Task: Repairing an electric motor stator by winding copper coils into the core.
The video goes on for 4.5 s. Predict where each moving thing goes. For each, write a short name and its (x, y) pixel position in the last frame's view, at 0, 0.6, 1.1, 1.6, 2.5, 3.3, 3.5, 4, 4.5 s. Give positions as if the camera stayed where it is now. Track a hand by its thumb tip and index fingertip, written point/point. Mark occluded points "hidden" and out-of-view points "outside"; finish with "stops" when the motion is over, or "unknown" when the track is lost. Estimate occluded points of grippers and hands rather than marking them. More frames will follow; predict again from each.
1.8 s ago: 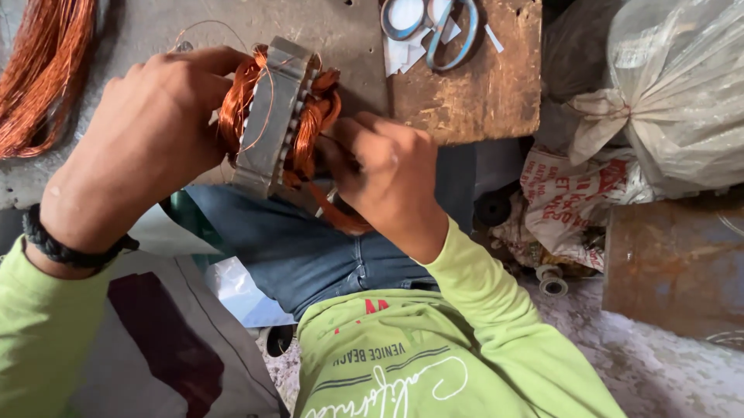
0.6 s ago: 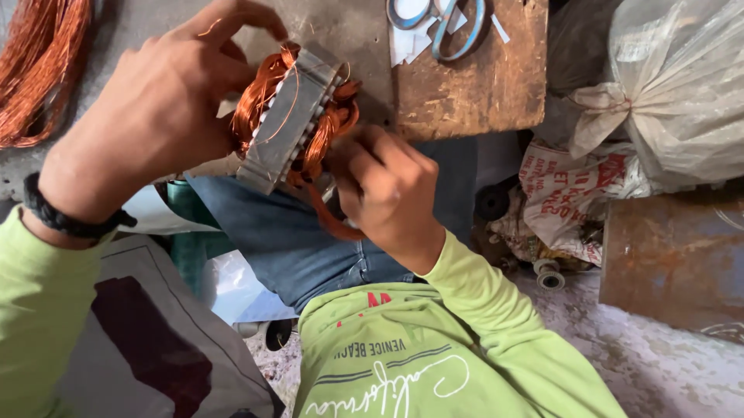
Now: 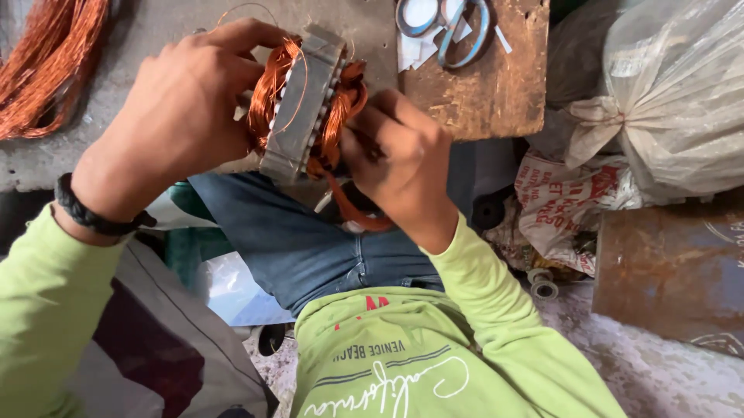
motor stator with copper windings: (305, 107) (299, 112) (306, 109) (309, 107) (306, 105) (304, 103) (307, 105) (282, 125) (293, 124)
left hand: (264, 111)/(275, 91) (264, 114)/(276, 92) (264, 116)/(262, 104) (267, 121)/(248, 101) (267, 116)/(250, 101) (271, 119)/(288, 96) (274, 118)/(290, 111) (280, 108)/(263, 90) (282, 109)/(267, 89)
right hand: (348, 128)/(351, 117) (345, 129)/(350, 118) (348, 157)/(344, 147) (363, 153)/(368, 138) (349, 129)/(360, 117) (361, 153)/(340, 124) (317, 150)/(304, 132) (312, 191)/(328, 154) (399, 43)/(394, 107)

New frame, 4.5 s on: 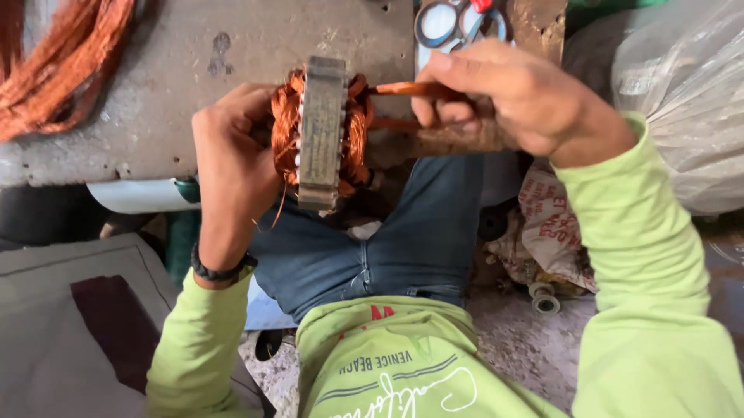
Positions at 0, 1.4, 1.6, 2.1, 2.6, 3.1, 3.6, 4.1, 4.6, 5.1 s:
motor stator with copper windings: (322, 134) (323, 142) (323, 137) (317, 136) (332, 141) (333, 145) (324, 140) (321, 143) (317, 144) (308, 144)
left hand: (311, 118)/(297, 98) (304, 120)/(298, 105) (306, 118)/(298, 104) (304, 122)/(292, 104) (311, 161)/(308, 152) (306, 155)/(315, 159) (283, 132)/(274, 124) (295, 133)/(301, 120) (307, 130)/(310, 116) (295, 135)/(298, 124)
right hand: (434, 62)/(422, 122) (410, 164)/(400, 120) (470, 123)/(446, 76) (398, 147)/(383, 133) (382, 177)/(380, 166) (387, 159)/(387, 156) (381, 145)/(378, 139) (385, 148)/(385, 142) (378, 149)/(382, 139) (376, 148)/(369, 140)

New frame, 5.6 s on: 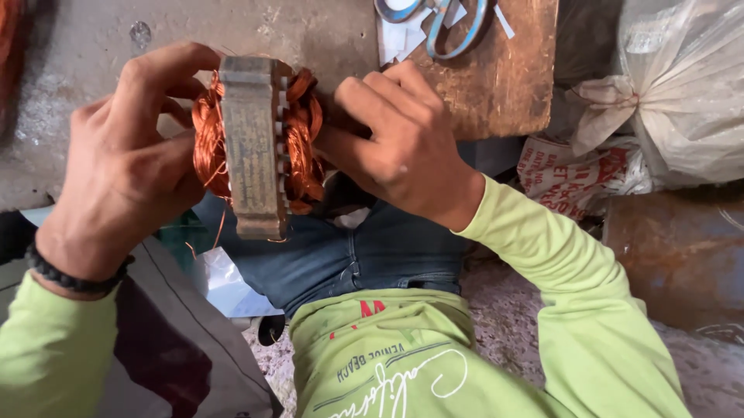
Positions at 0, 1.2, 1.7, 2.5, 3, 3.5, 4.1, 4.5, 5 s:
motor stator with copper windings: (255, 146) (266, 148) (263, 145) (258, 147) (267, 152) (278, 136) (264, 133) (273, 130) (271, 131)
small white insulation paper piece: hidden hidden hidden hidden hidden hidden (422, 91) (431, 120) (429, 131)
left hand: (227, 129)/(224, 125) (250, 133)/(240, 124) (256, 134)/(236, 129) (253, 136)/(239, 125) (253, 134)/(248, 118) (245, 167)/(238, 151) (266, 196)/(259, 124) (273, 191)/(260, 118) (273, 186)/(251, 112)
right hand: (328, 146)/(324, 133) (340, 152)/(337, 142) (321, 144)/(328, 127) (330, 146)/(334, 131) (327, 150)/(338, 142) (357, 153)/(345, 142) (420, 148)/(431, 95) (457, 128)/(429, 110) (428, 139)/(435, 130)

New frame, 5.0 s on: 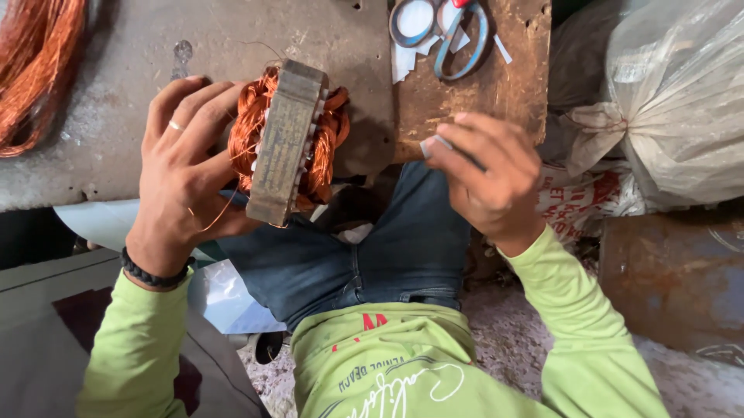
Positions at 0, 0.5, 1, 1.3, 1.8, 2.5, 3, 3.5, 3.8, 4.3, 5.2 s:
motor stator with copper windings: (287, 143) (287, 144) (289, 144) (285, 145) (295, 149) (296, 147) (293, 144) (276, 128) (257, 118) (260, 110) (303, 114)
small white insulation paper piece: (432, 146) (430, 152) (346, 165) hidden hidden hidden hidden hidden hidden hidden hidden
left hand: (286, 194)/(270, 125) (280, 194)/(270, 128) (279, 191)/(269, 127) (283, 191)/(266, 127) (276, 195)/(269, 131) (290, 197)/(270, 131) (308, 238)/(185, 133) (247, 167)/(192, 66) (217, 142)/(209, 63) (220, 135)/(220, 63) (385, 91)/(282, 50)
right hand: (431, 154)/(438, 146) (443, 152)/(431, 134) (363, 163)/(360, 148) (339, 151)/(344, 149) (342, 164)/(355, 161) (348, 159)/(359, 154) (343, 154)/(351, 146) (325, 162)/(322, 152) (312, 155)/(312, 139) (319, 150)/(318, 133) (354, 211)/(350, 168)

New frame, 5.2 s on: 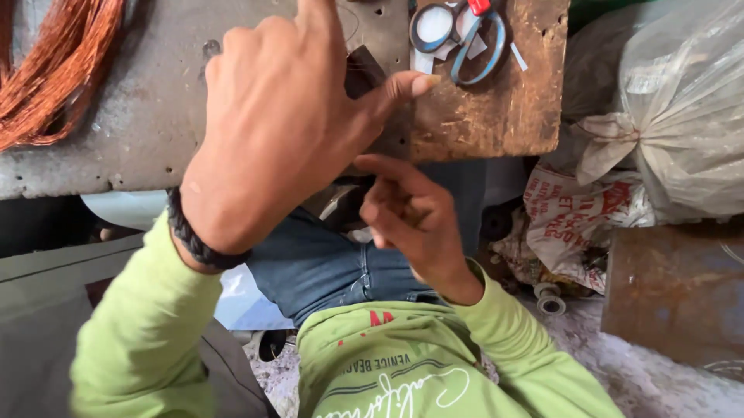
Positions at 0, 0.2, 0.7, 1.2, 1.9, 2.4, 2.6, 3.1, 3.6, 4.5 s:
motor stator with copper windings: (323, 107) (324, 105) (319, 100) (324, 103) (324, 100) (326, 107) (326, 105) (313, 113) (304, 125) (309, 140)
left hand: (406, 87)/(308, 42) (402, 106)/(322, 17) (415, 97)/(342, 29) (399, 99)/(313, 70) (393, 91)/(318, 47) (420, 109)/(323, 69) (416, 92)/(323, 16) (358, 229)/(242, 170) (323, 204)/(291, 29) (267, 178)/(270, 158)
right hand: (366, 205)/(364, 163) (351, 222)/(340, 158) (312, 255)/(324, 169) (328, 157)/(321, 160) (353, 145)/(355, 141) (357, 159)/(364, 154) (428, 258)/(434, 267) (399, 131)/(411, 60) (349, 245)/(363, 183) (382, 151)/(367, 136)

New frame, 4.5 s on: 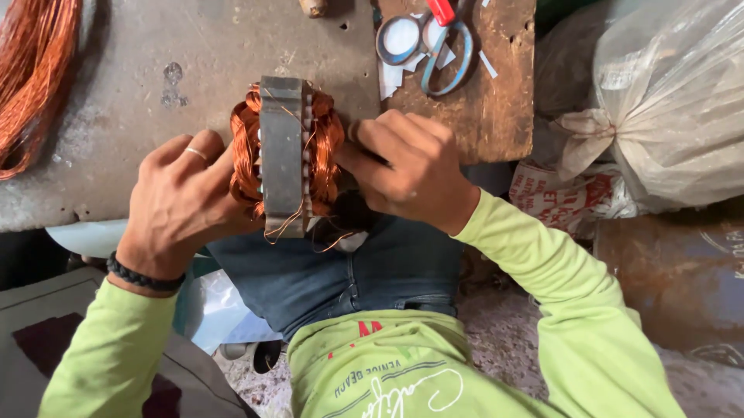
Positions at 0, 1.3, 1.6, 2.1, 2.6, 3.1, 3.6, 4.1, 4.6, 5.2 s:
left hand: (247, 196)/(247, 176) (255, 155)/(256, 129) (266, 156)/(268, 124) (275, 146)/(283, 121) (292, 179)/(299, 142) (283, 163)/(287, 139) (274, 145)/(273, 117) (275, 178)/(288, 136) (265, 145)/(264, 134) (268, 154)/(262, 132)
right hand: (359, 162)/(342, 149) (331, 159)/(325, 141) (349, 158)/(342, 147) (357, 167)/(330, 169) (360, 172)/(331, 149) (342, 155)/(332, 139) (341, 153)/(333, 141) (338, 152)/(338, 135) (342, 160)/(346, 147) (352, 160)/(341, 144)

